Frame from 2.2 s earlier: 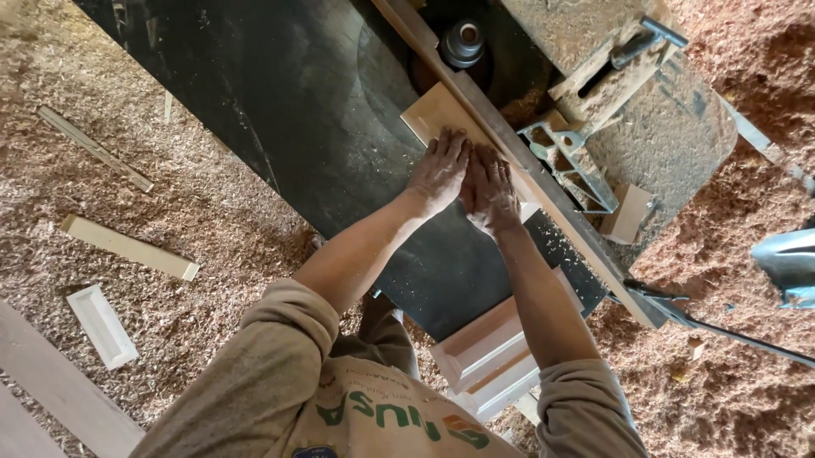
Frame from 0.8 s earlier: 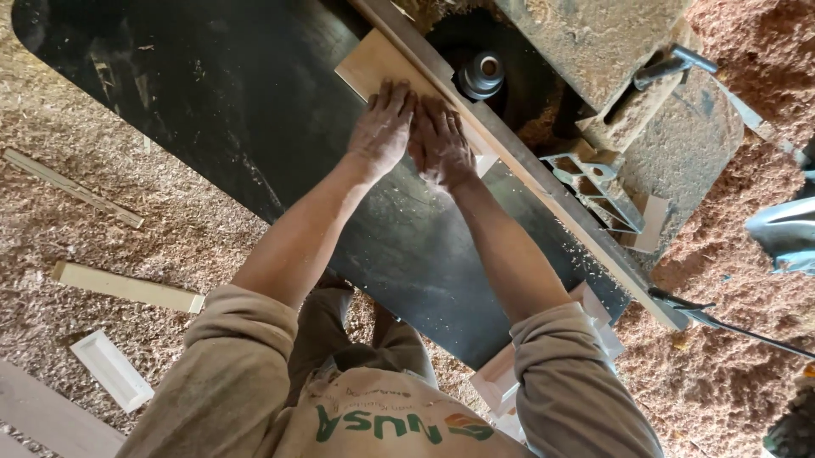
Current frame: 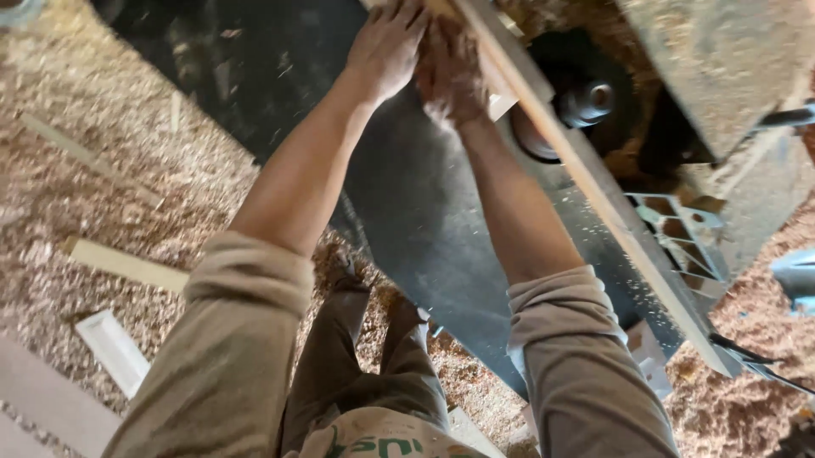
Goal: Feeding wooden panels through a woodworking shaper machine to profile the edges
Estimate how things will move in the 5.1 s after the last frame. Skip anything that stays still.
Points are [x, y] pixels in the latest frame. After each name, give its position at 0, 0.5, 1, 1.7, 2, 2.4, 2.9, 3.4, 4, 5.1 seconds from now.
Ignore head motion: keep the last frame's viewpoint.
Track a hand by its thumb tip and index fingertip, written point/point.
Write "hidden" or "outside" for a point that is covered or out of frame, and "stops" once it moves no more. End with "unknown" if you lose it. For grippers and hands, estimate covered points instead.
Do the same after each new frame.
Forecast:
light wooden raised panel: [439, 38] [403, 209] [487, 275] [587, 263] [592, 259] [575, 242] [557, 218] [539, 194] [513, 164] [441, 66]
left hand: [418, 49]/[429, 18] [402, 232]/[410, 196] [483, 300]/[498, 290] [561, 276]/[582, 253] [572, 269]/[588, 243] [553, 253]/[567, 222] [533, 236]/[551, 202] [517, 213]/[532, 180] [495, 178]/[508, 149] [427, 78]/[440, 43]
right hand: [420, 71]/[432, 27] [414, 261]/[457, 209] [512, 310]/[524, 302] [582, 289]/[590, 263] [582, 282]/[595, 254] [569, 269]/[581, 239] [545, 243]/[558, 212] [525, 219]/[540, 188] [502, 188]/[516, 157] [433, 93]/[448, 54]

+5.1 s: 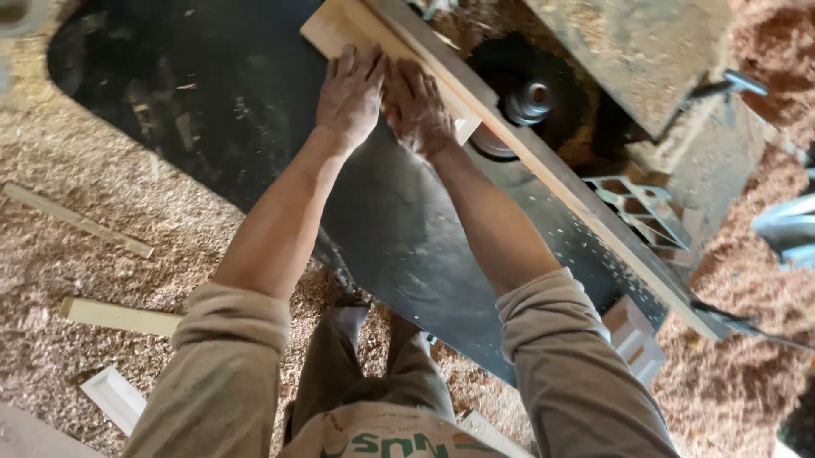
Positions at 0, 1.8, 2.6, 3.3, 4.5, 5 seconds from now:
light wooden raised panel: [388, 76] [386, 374] [419, 431] [393, 442] [359, 439] [365, 432]
small wooden block: [688, 235] [705, 234] [466, 362] [439, 397] [437, 417] [435, 424]
left hand: [378, 90]/[384, 55] [410, 409]/[381, 370] outside/[403, 457] [405, 455]/[381, 439] [372, 455]/[350, 439] [375, 442]/[349, 428]
right hand: [385, 103]/[392, 64] [710, 249]/[717, 247] [469, 359]/[467, 324] [426, 407]/[436, 358] [428, 426]/[427, 382] [430, 431]/[428, 386]

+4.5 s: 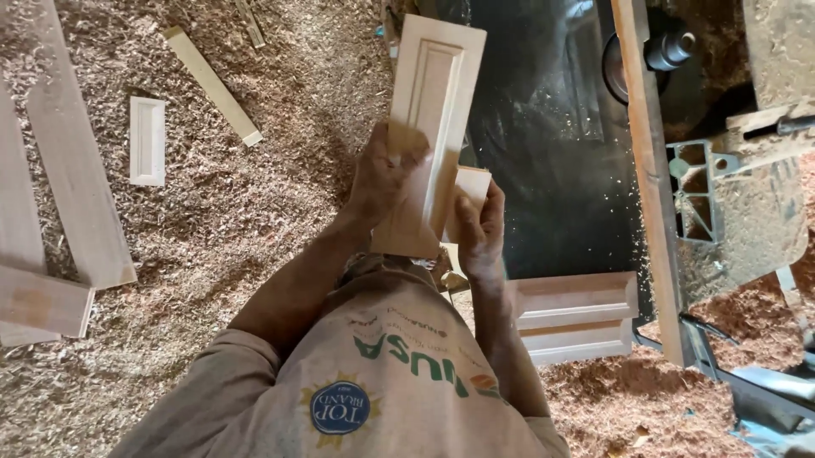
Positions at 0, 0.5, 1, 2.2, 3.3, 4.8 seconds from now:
light wooden raised panel: [429, 136] [427, 148] [415, 145] [461, 154] [416, 128] [329, 108]
small wooden block: [467, 204] [461, 208] [490, 194] [535, 133] [578, 152] [665, 243]
left hand: [432, 151]/[416, 140] [431, 156]/[416, 140] [419, 144]/[397, 128] [477, 147]/[448, 129] [442, 124]/[414, 112] [322, 109]/[314, 82]
right hand: [462, 196]/[478, 173] [460, 202]/[476, 178] [502, 187]/[496, 171] [546, 120]/[545, 114] [591, 148]/[606, 147] [666, 267]/[669, 254]

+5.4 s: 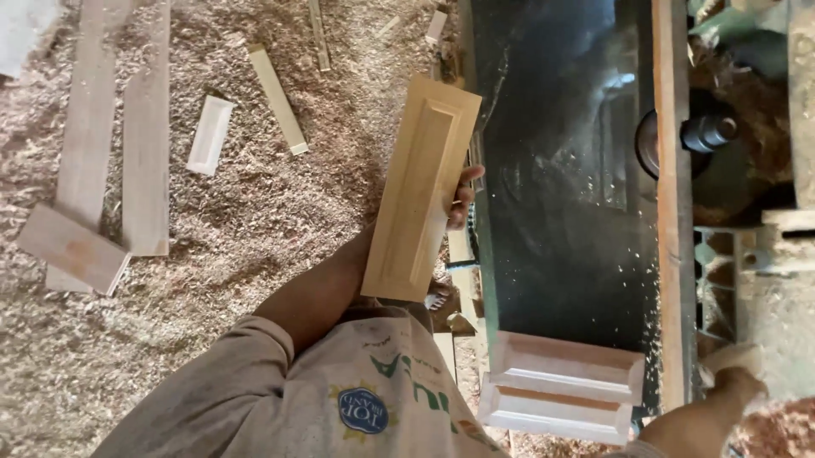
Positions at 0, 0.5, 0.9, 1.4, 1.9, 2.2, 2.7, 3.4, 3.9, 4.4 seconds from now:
light wooden raised panel: [422, 188] [498, 204] [531, 233] [515, 245] [558, 329] [571, 359] [589, 382] [574, 357] [554, 334] [558, 304]
left hand: [391, 151]/[414, 130] [526, 168]/[565, 169] [527, 195]/[538, 222] [525, 217]/[523, 244] [578, 308]/[553, 321] [590, 340]/[558, 346] [603, 365]/[568, 359] [594, 336]/[569, 327] [502, 305]/[547, 300] [496, 296]/[528, 287]
right hand: [716, 383]/[732, 373] [518, 314]/[523, 282] [495, 301]/[509, 299] [430, 310]/[483, 298] [470, 355]/[517, 361] [485, 378]/[528, 389] [507, 399]/[550, 412] [524, 390]/[549, 391] [524, 391]/[527, 380] [517, 353]/[553, 339]

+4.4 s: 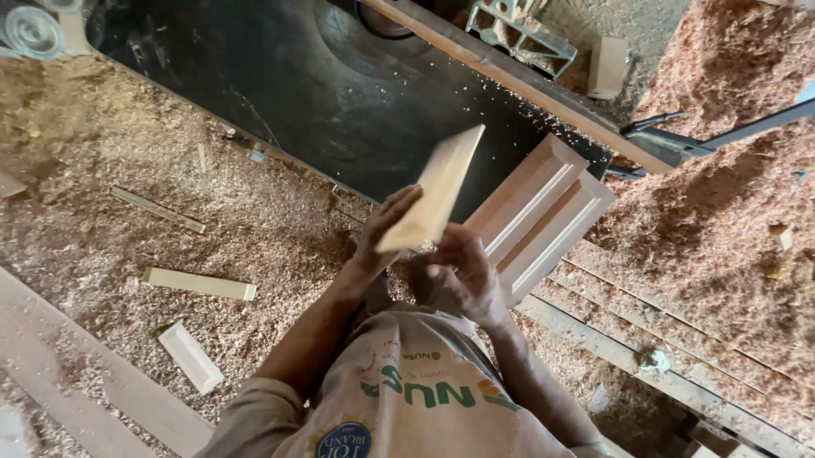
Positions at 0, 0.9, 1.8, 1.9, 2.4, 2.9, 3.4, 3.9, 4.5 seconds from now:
light wooden raised panel: [433, 191] [395, 151] [463, 93] [464, 87] [443, 74] [425, 62] [401, 49] [374, 34] [343, 15]
left hand: [416, 232]/[417, 202] [364, 155]/[368, 173] [452, 108]/[463, 84] [455, 103]/[463, 80] [440, 90]/[445, 68] [422, 79]/[427, 58] [396, 65]/[403, 44] [369, 48]/[375, 27] [342, 27]/[344, 4]
right hand: [425, 258]/[441, 218] [411, 180]/[421, 153] [461, 114]/[467, 87] [464, 107]/[468, 81] [444, 92]/[441, 60] [425, 79]/[422, 50] [400, 66]/[398, 33] [371, 49]/[369, 17] [337, 27]/outside

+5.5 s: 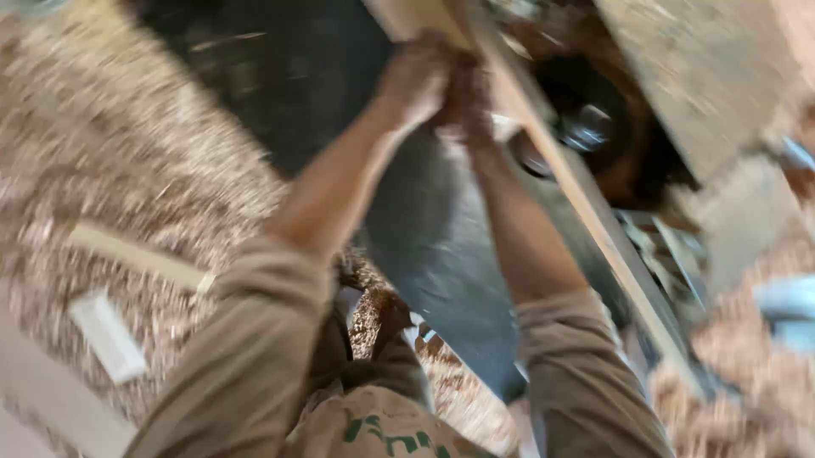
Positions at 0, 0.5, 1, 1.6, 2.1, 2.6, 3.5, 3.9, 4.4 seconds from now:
light wooden raised panel: [439, 57] [392, 140] [258, 287] [122, 359] stops
pinkish wooden raised panel: [567, 386] [567, 386] [567, 386] [567, 386] [567, 386] [567, 386] [523, 347] [523, 327] [545, 304]
left hand: [459, 79]/[466, 64] [361, 202]/[341, 179] [265, 294]/[255, 288] [187, 311]/[190, 323] [337, 338]/[336, 321] [239, 326]/[227, 330] [533, 358]/[526, 333] [517, 335]/[520, 309] [529, 324]/[550, 296]
right hand: [471, 64]/[491, 33] [393, 187]/[410, 166] [323, 264]/[323, 254] [297, 317]/[311, 298] [279, 403]/[284, 375] [572, 377]/[576, 362] [519, 383]/[550, 374] [549, 365]/[558, 346] [537, 347]/[551, 321]

